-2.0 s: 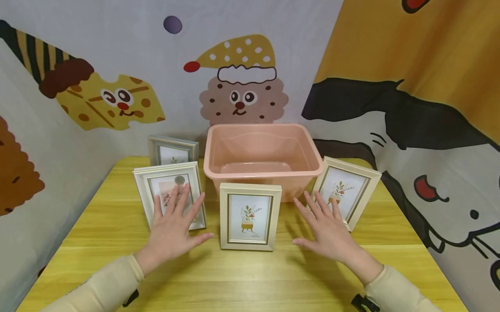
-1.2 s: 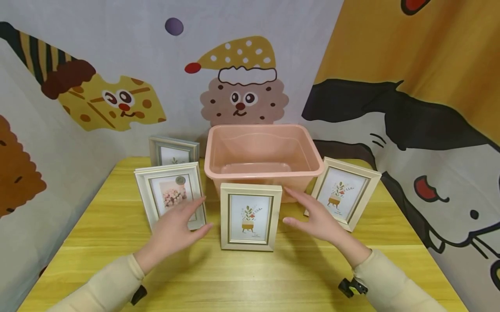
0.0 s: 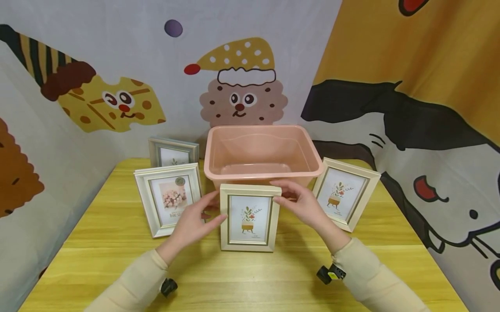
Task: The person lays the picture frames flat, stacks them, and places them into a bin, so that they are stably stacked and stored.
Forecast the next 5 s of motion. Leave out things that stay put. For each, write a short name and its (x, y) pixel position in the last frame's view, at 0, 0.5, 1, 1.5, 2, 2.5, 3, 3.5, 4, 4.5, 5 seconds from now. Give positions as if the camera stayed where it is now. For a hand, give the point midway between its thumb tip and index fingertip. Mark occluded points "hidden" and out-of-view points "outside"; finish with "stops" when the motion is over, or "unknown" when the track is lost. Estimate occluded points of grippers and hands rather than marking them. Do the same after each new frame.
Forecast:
light wooden picture frame with plant print: (249, 218) (253, 218) (256, 219) (266, 212) (277, 210) (279, 203) (273, 204) (268, 210) (265, 217) (265, 222) (265, 223)
left hand: (224, 203) (224, 201) (224, 198) (228, 203) (231, 204) (241, 216) (234, 212) (229, 209) (228, 206) (229, 206) (232, 204)
right hand: (274, 191) (279, 192) (288, 192) (302, 189) (320, 191) (321, 192) (315, 200) (306, 206) (303, 214) (300, 219) (297, 222)

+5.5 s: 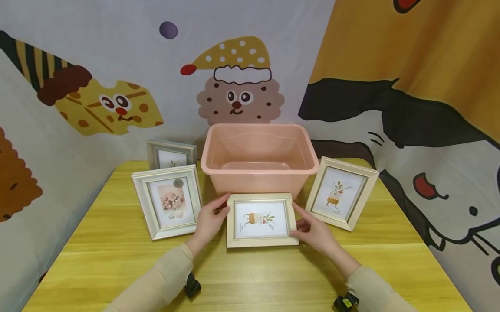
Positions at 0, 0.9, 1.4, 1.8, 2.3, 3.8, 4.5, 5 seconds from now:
left hand: (230, 202) (232, 207) (234, 209) (237, 213) (242, 217) (255, 217) (270, 217) (274, 215)
right hand: (293, 219) (291, 223) (291, 225) (296, 220) (307, 212) (384, 173) (374, 172) (379, 178)

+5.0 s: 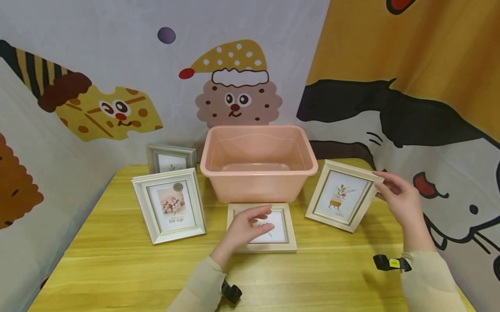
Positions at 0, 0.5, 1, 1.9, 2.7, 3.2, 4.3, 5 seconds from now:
light wooden picture frame with plant print: (343, 196) (348, 200) (345, 206) (328, 203) (314, 192) (307, 190) (282, 192) (266, 201)
left hand: (274, 216) (280, 211) (283, 205) (280, 197) (271, 200) (268, 201) (242, 194) (225, 191)
right hand: (378, 178) (389, 187) (385, 191) (364, 190) (353, 187) (348, 187) (323, 194) (307, 207)

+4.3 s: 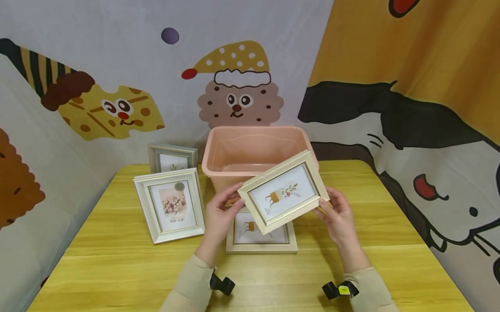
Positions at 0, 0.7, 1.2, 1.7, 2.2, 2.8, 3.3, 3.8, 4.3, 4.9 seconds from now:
light wooden picture frame with plant print: (284, 192) (267, 202) (263, 212) (263, 218) (264, 220) (262, 222) stops
left hand: (243, 193) (227, 191) (224, 196) (226, 199) (231, 203) (232, 208) (234, 208) (234, 212) (232, 214) (219, 215)
right hand: (324, 195) (308, 207) (304, 219) (302, 227) (300, 231) (298, 232) (298, 233) (297, 232) (294, 217) (280, 215)

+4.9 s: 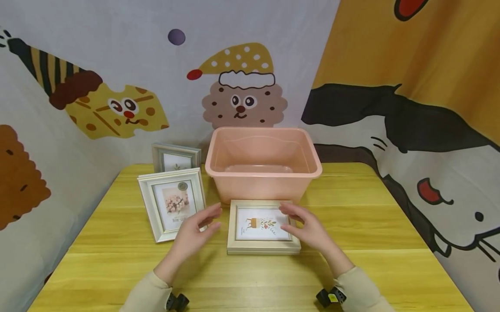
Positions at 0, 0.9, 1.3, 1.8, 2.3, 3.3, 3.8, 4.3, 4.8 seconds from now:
white picture frame with pink flower print: (175, 205) (175, 205) (175, 205) (175, 205) (175, 204) (175, 196) (197, 194) (215, 211) (225, 224)
left hand: (221, 215) (181, 181) (184, 168) (180, 169) (170, 175) (154, 162) (173, 161) (201, 173) (221, 185)
right hand: (282, 216) (272, 219) (269, 221) (268, 223) (266, 224) (253, 221) (249, 216) (253, 207) (255, 188)

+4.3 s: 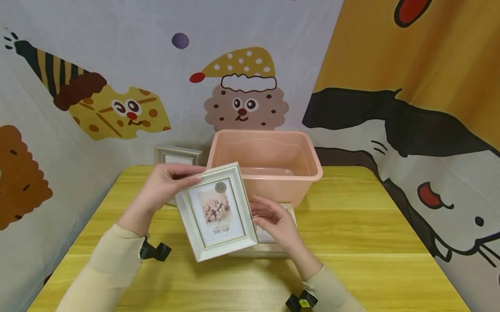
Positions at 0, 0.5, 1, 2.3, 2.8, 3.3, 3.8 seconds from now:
white picture frame with pink flower print: (216, 212) (226, 226) (243, 217) (272, 204) (269, 208) (264, 216) (265, 221)
left hand: (203, 175) (223, 187) (228, 191) (233, 209) (229, 206) (227, 202) (229, 201)
right hand: (254, 209) (256, 190) (279, 193) (318, 203) (313, 212) (304, 220) (302, 227)

